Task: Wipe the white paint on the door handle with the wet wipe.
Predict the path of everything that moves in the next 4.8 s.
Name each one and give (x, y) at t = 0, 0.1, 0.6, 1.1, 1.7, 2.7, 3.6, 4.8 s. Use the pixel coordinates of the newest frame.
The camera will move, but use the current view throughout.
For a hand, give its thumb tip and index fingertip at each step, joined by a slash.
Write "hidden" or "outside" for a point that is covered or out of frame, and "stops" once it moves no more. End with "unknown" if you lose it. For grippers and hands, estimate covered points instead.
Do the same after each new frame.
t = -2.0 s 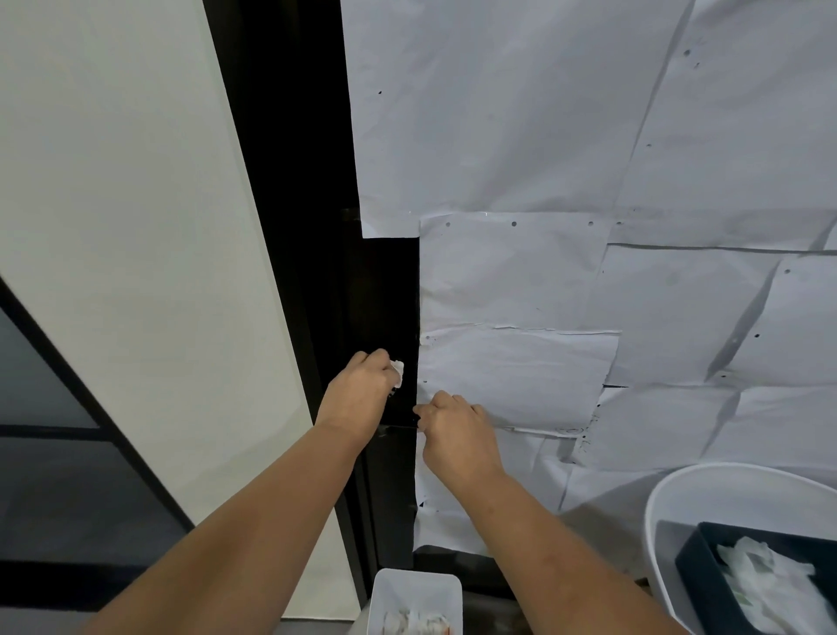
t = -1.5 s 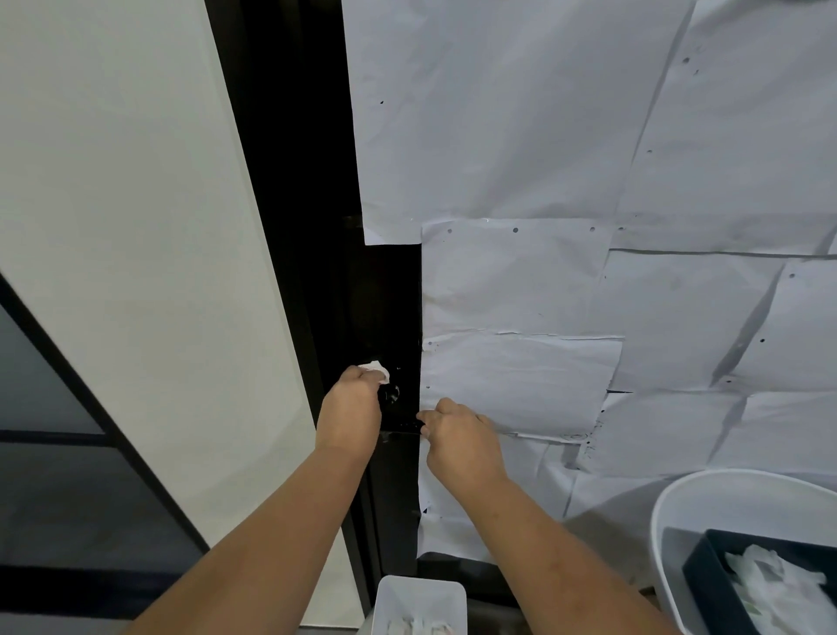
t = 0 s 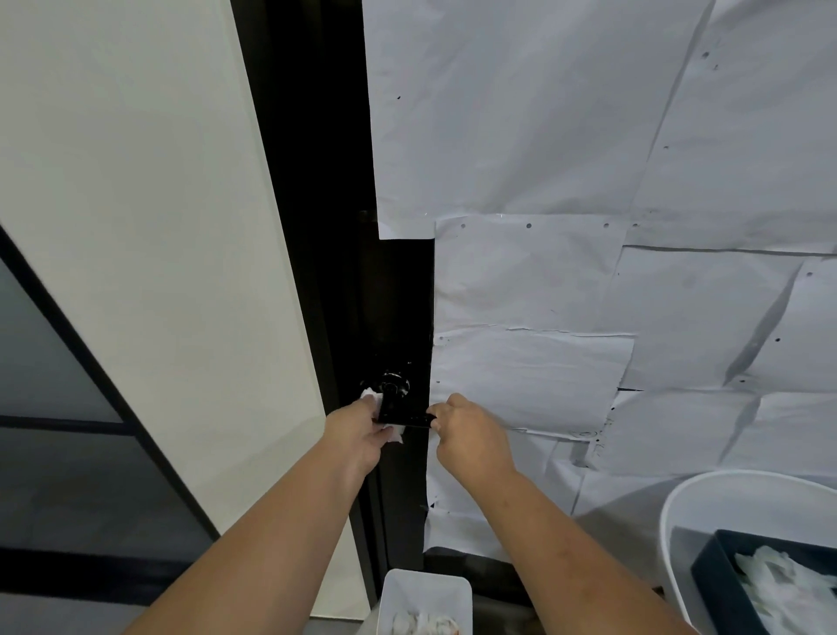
white wet wipe: (374, 402) (378, 406) (381, 382) (388, 361) (408, 370) (402, 380) (362, 384) (397, 382)
left hand: (378, 402)/(381, 402) (380, 395)/(387, 396) (380, 380)/(381, 377) (387, 375)/(390, 365) (390, 378)/(409, 371) (325, 348)/(300, 312) (336, 359)/(292, 311) (334, 354)/(295, 312)
right hand: (446, 425)/(427, 413) (445, 426)/(426, 411) (445, 425)/(425, 409) (445, 426)/(425, 405) (448, 428)/(425, 412) (425, 370)/(416, 359) (366, 386)/(361, 383) (413, 395)/(399, 386)

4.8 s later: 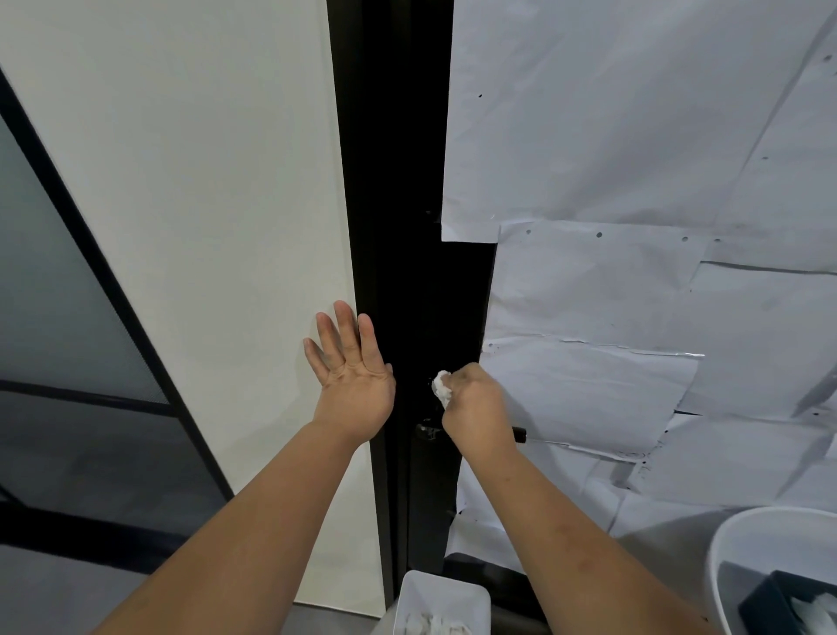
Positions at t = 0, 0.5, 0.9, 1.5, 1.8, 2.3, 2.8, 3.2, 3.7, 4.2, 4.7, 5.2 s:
white wet wipe: (441, 386) (446, 392) (434, 386) (453, 385) (427, 445) (456, 408) (459, 389) (455, 405) (458, 401) (438, 411) (456, 392) (436, 361)
right hand: (457, 401)/(444, 390) (459, 395)/(449, 375) (449, 402)/(437, 385) (471, 393)/(459, 377) (443, 458)/(427, 457) (451, 427)/(466, 403) (431, 437)/(453, 390) (436, 443)/(441, 401) (454, 447)/(439, 404) (438, 447)/(424, 420) (461, 418)/(452, 397) (445, 398)/(436, 361)

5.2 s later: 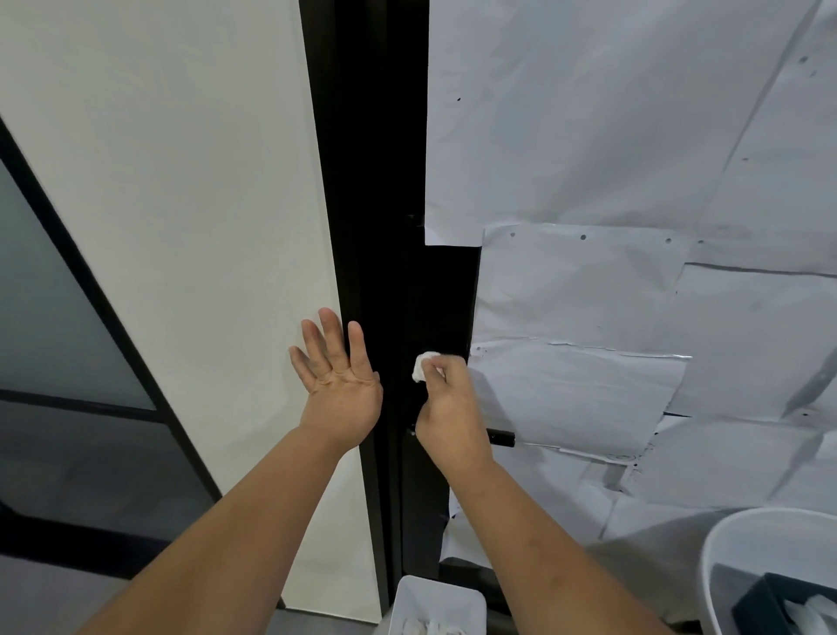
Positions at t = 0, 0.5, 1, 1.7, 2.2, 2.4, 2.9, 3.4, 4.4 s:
white wet wipe: (424, 365) (446, 359) (419, 386) (432, 390) (417, 398) (414, 413) (422, 411) (424, 412) (452, 458)
right hand: (433, 402)/(423, 365) (450, 405)/(442, 364) (432, 407)/(424, 387) (446, 408)/(434, 394) (433, 416)/(419, 394) (440, 437)/(415, 426) (424, 434)/(427, 411) (419, 431)/(419, 406) (460, 477)/(455, 445)

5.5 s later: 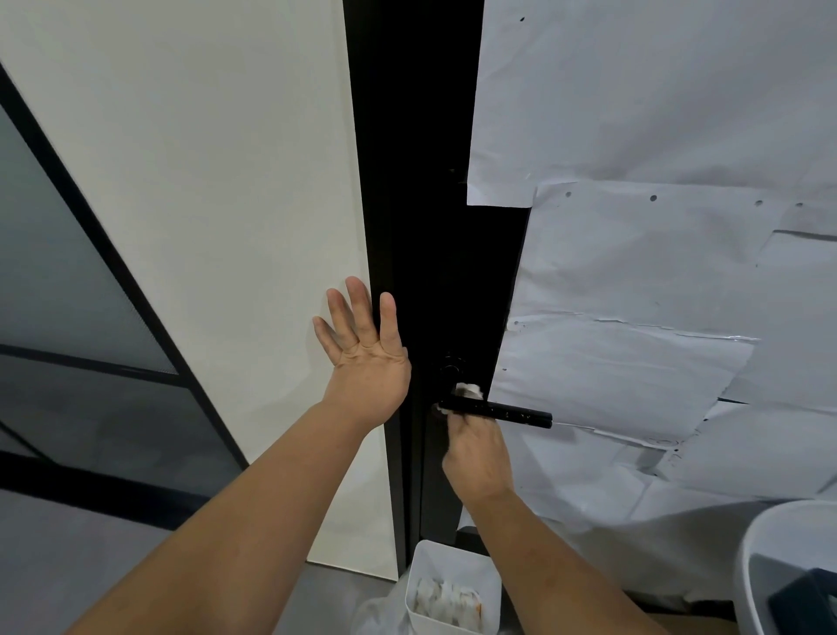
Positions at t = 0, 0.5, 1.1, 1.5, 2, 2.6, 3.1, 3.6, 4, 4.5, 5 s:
white wet wipe: (467, 393) (441, 413) (448, 426) (433, 432) (433, 489) (430, 404) (434, 411) (455, 419) (443, 414) (432, 386) (434, 389)
right hand: (465, 450)/(448, 409) (462, 450)/(438, 418) (452, 470)/(436, 443) (438, 477)/(425, 441) (439, 475)/(434, 471) (448, 444)/(432, 408) (450, 446)/(437, 411) (465, 412)/(459, 396) (457, 415)/(449, 401) (443, 449)/(427, 394) (446, 452)/(424, 401)

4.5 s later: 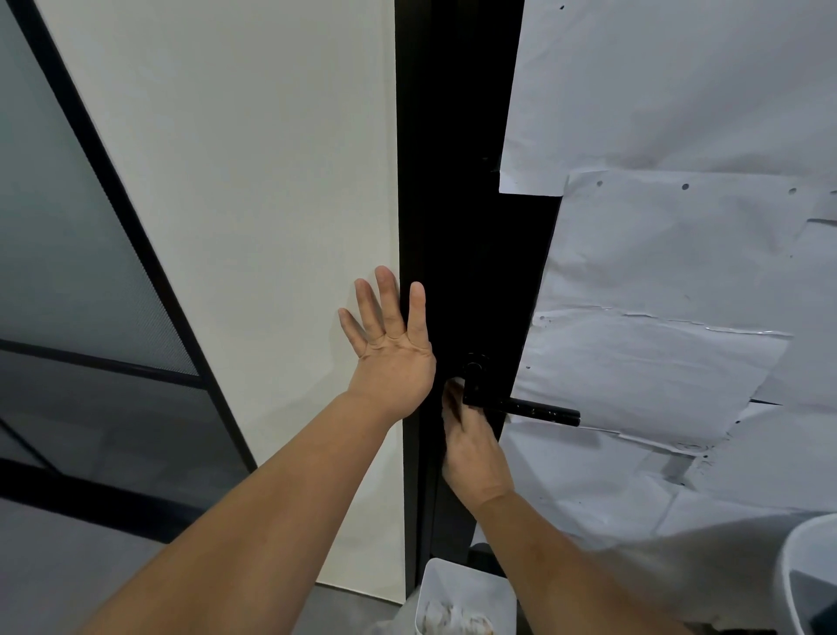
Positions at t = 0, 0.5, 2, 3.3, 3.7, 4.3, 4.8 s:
white wet wipe: (452, 386) (454, 388) (495, 381) (472, 344) (443, 367) (457, 359) (460, 360)
right hand: (463, 451)/(448, 394) (466, 453)/(445, 400) (485, 400)/(495, 381) (486, 368)/(476, 346) (455, 378)/(450, 379) (472, 376)/(462, 363) (481, 377)/(466, 364)

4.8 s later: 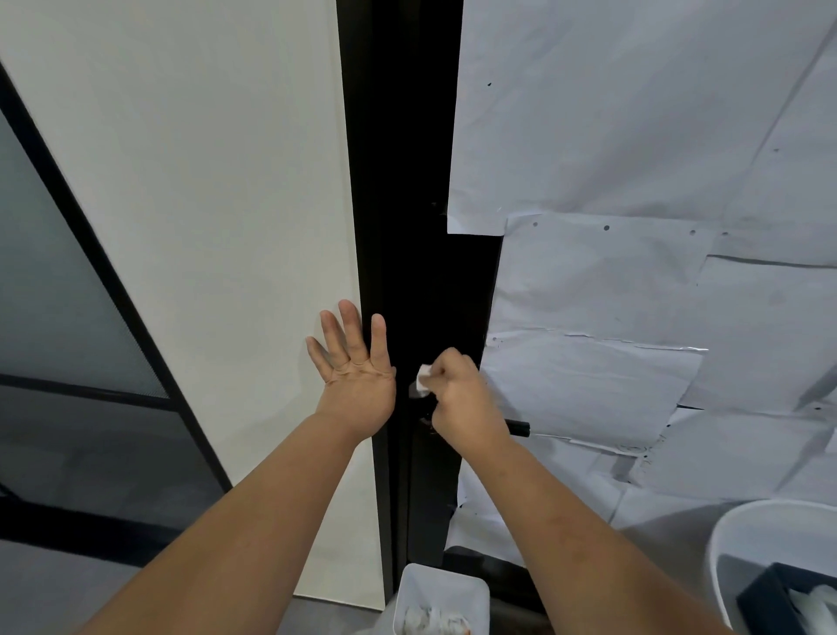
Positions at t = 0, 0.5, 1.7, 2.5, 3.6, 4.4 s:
white wet wipe: (422, 380) (424, 366) (426, 396) (418, 424) (422, 377) (418, 386)
left hand: (383, 363)/(362, 306) (382, 364)/(363, 307) (390, 373)/(371, 311) (405, 423)/(410, 424) (414, 383)/(421, 368) (422, 385)/(426, 382)
right hand: (441, 394)/(428, 382) (437, 391)/(423, 374) (446, 389)/(430, 387) (446, 414)/(431, 408) (466, 419)/(452, 405) (468, 423)/(449, 404)

